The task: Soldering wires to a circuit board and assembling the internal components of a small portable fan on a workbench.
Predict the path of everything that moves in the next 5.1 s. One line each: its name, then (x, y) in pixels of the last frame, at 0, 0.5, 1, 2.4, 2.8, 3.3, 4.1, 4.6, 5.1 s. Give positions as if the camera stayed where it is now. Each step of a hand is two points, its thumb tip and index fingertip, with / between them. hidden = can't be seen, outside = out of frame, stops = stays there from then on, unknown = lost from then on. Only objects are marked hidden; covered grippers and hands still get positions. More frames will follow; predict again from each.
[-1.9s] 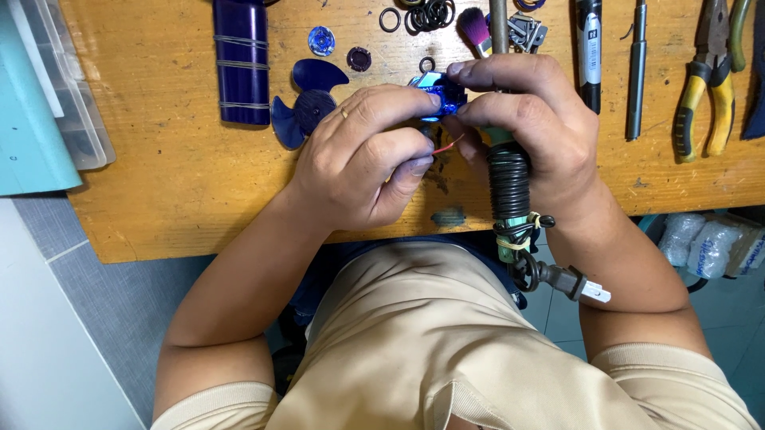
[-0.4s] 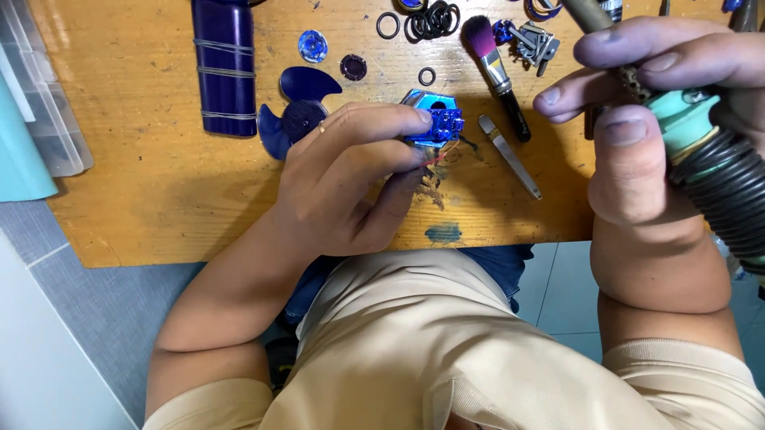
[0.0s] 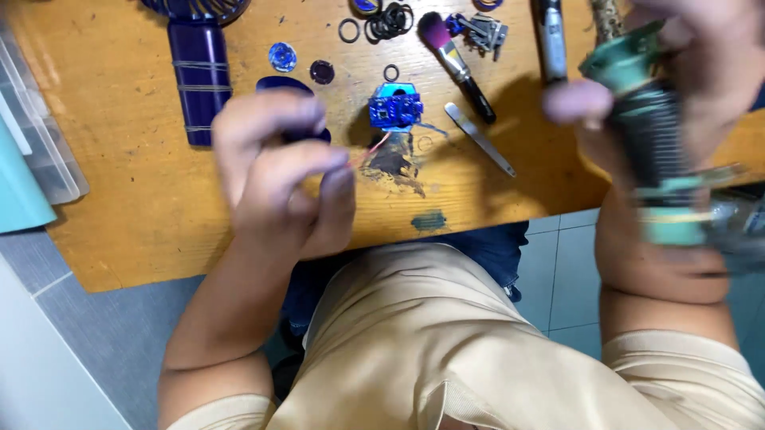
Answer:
green-handled soldering iron: (629, 69) (559, 111) (539, 111) stops
flat metal tweezers: (479, 140) (479, 140) (478, 136) (361, 176) (356, 160) (352, 154) (353, 152) (351, 152) (359, 153)
short red wire: (373, 149) (446, 169) (443, 161) (419, 171) (419, 171) (419, 171) (419, 171) (419, 171) hidden
left hand: (341, 177)/(341, 164) (427, 179)/(429, 175) (433, 164)/(428, 167) (346, 192)/(352, 204) (344, 178)/(351, 193) (342, 167)/(348, 189) (344, 163)/(353, 182) (344, 163)/(358, 178) (354, 166)/(366, 177)
right hand: (546, 99)/(623, 14) (563, 95)/(516, 89) (501, 147)/(512, 126) (461, 177)/(486, 163) (469, 164)/(490, 154) (478, 155)/(495, 144) (470, 145)/(482, 135) (447, 153)/(443, 146) (448, 146)/(451, 142)

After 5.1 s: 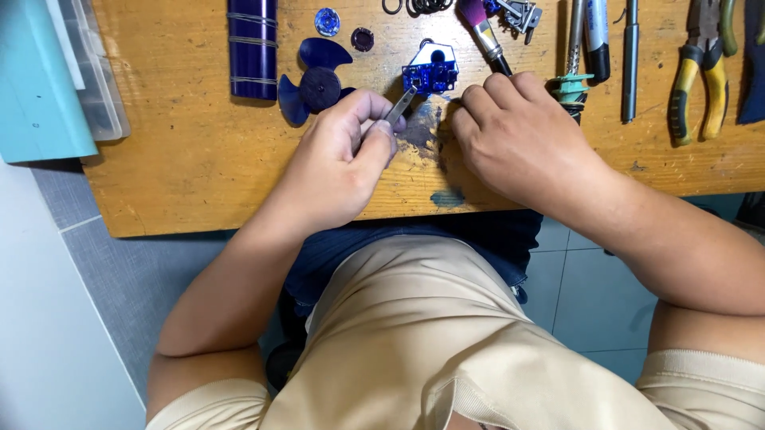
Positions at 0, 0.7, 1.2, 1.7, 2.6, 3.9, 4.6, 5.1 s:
small blue circuit board: (429, 78) (431, 80) (424, 93) (443, 90) (459, 73) (457, 68) (449, 71) (447, 65)
flat metal tweezers: (393, 116) (400, 112) (392, 123) (411, 113) (425, 95) (424, 84) stops
left hand: (389, 126)/(399, 138) (390, 117)/(410, 132) (388, 132)/(397, 150) (412, 121)/(406, 150) (421, 103)/(430, 100) (423, 97)/(435, 70) (425, 97)/(445, 43) (427, 86)/(435, 45)
right hand: (476, 124)/(479, 122) (455, 133)/(453, 131) (485, 133)/(472, 97) (550, 42)/(539, 55) (563, 0)/(548, 39) (484, 32)/(499, 18) (465, 56)/outside (463, 34)/(480, 15)

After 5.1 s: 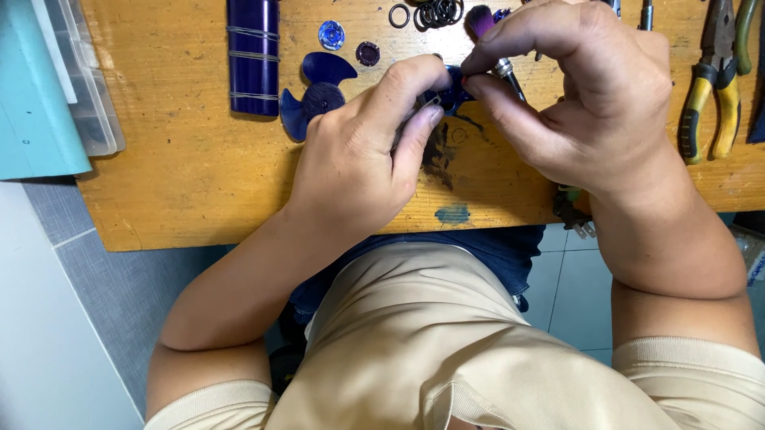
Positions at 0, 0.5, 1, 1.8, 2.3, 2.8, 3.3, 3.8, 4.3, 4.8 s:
small blue circuit board: (452, 92) (451, 94) (458, 99) (448, 86) (455, 100) (458, 104) (463, 116) (464, 112) stops
flat metal tweezers: (424, 110) (403, 131) (399, 129) (393, 127) (415, 137) (420, 130) (433, 169) (435, 165) (442, 146) (448, 144)
left hand: (430, 112)/(440, 72) (436, 115)/(438, 74) (437, 109)/(438, 72) (429, 102)/(413, 77) (442, 127)/(437, 77) (452, 117)/(460, 86) (460, 126)/(453, 107) (460, 120)/(457, 105) (454, 123)/(459, 86) (458, 119)/(454, 96)
right hand: (468, 61)/(487, 44) (461, 70)/(481, 53) (460, 73)/(477, 64) (498, 69)/(480, 68) (472, 94)/(483, 104) (473, 98)/(486, 110) (476, 104)/(483, 115) (477, 99)/(484, 110) stops

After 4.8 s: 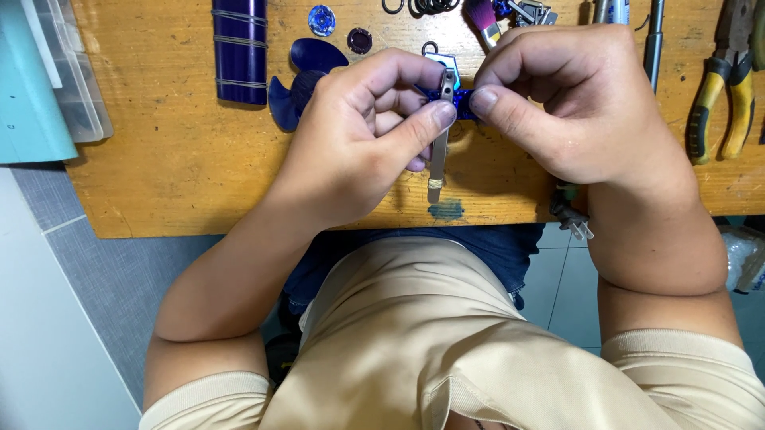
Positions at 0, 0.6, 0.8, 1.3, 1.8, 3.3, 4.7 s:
green-handled soldering iron: (564, 197) (564, 197) (564, 197) (564, 197) (564, 197) (564, 197) (675, 61)
small blue circuit board: (460, 103) (451, 100) (455, 105) (459, 110) (465, 116) (447, 100) (424, 73)
flat metal tweezers: (440, 139) (428, 140) (434, 146) (438, 147) (447, 153) (431, 148) (409, 116)
short red wire: hidden (516, 56) (489, 81) (480, 82) (482, 80) hidden hidden
left hand: (450, 113)/(447, 88) (438, 102)/(420, 100) (443, 108)/(421, 103) (442, 110)/(438, 47) (452, 121)/(473, 75) (432, 110)/(437, 57) (408, 84)/(407, 31)
right hand: (475, 89)/(485, 103) (519, 57)/(550, 19) (497, 78)/(536, 28) (484, 81)/(519, 27) (487, 87)/(533, 30) (535, 37)/(577, 15) (733, 130)/(643, 102)

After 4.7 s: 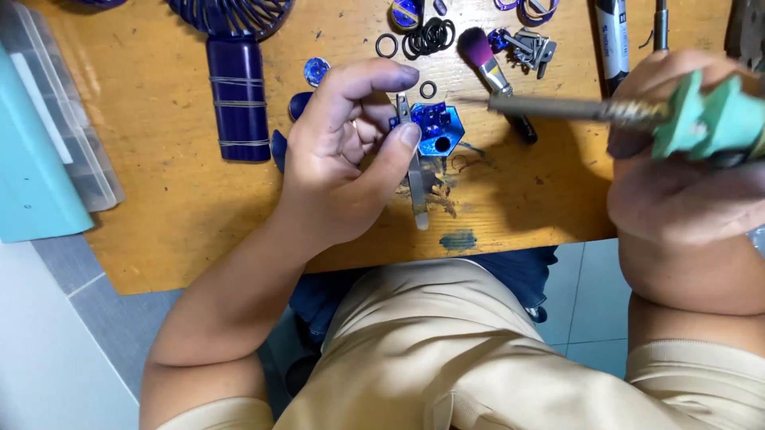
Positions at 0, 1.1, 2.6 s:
green-handled soldering iron: (691, 117) (636, 156) (648, 138)
flat metal tweezers: (414, 162) (416, 162) (389, 145)
left hand: (409, 130)/(404, 83) (417, 130)/(419, 87) (389, 103)/(386, 53)
right hand: (759, 175)/(656, 134) (712, 227)/(687, 131) (583, 153)/(635, 126)

